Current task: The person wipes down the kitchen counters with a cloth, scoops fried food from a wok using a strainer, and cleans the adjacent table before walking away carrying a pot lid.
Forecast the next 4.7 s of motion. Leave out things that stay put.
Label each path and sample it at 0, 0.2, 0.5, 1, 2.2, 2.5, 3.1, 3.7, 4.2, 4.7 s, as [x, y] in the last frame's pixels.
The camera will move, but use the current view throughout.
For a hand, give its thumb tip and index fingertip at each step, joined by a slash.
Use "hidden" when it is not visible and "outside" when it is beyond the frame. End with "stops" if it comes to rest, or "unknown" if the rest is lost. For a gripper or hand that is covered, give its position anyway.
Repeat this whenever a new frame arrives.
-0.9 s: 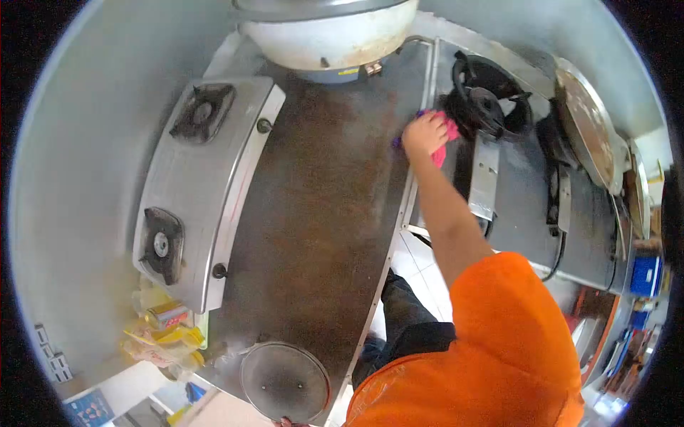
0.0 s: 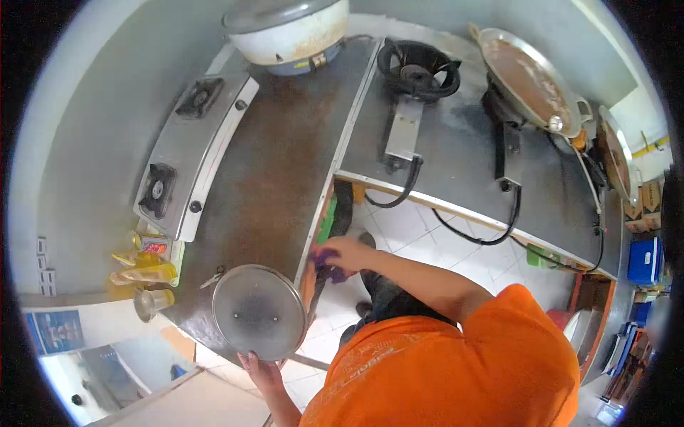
pink and purple cloth: [329, 265] [424, 199] [465, 160] [387, 172] [404, 169] [423, 201] [425, 183] [339, 345] [307, 302] [302, 335]
round metal pot lid: [259, 313] [282, 339] [310, 356] [339, 347] [334, 377] [340, 380] [346, 398] outside outside outside
left hand: [252, 354]/[241, 343] [278, 379]/[264, 368] [311, 398]/[295, 388] [347, 391]/[328, 386] [346, 414]/[332, 410] [353, 418]/[337, 413] outside/[347, 423] outside outside outside
right hand: [331, 260]/[323, 251] [425, 188]/[425, 175] [454, 167]/[461, 154] [384, 188]/[378, 176] [398, 173]/[401, 157] [418, 184]/[408, 169] [435, 199]/[423, 186] [337, 348]/[327, 332] [300, 285]/[303, 276] [295, 308]/[288, 311]

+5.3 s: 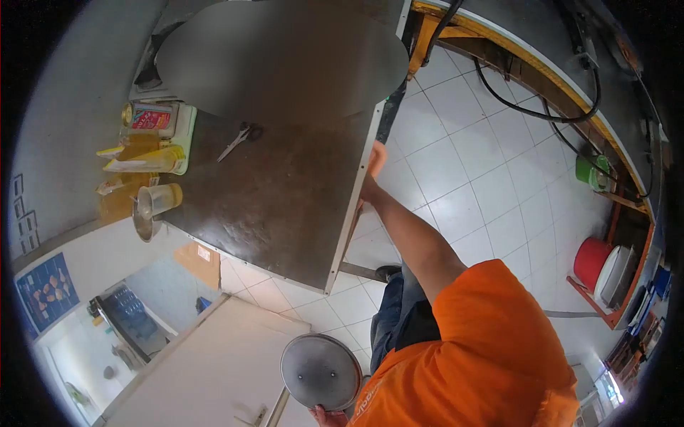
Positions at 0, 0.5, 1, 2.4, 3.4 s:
round metal pot lid: [321, 373] [302, 374] [234, 375] [131, 302] [118, 332]
small steel bowl: [143, 219] [143, 219] [143, 219] hidden [96, 258]
left hand: [318, 404]/[313, 398] [307, 404]/[305, 395] [247, 395]/[245, 389] [132, 305]/[132, 305] [121, 332]/[121, 333]
right hand: [348, 164]/[348, 152] [403, 208]/[406, 203] [350, 305]/[354, 300] [136, 270]/[138, 263] [98, 258]/[98, 257]

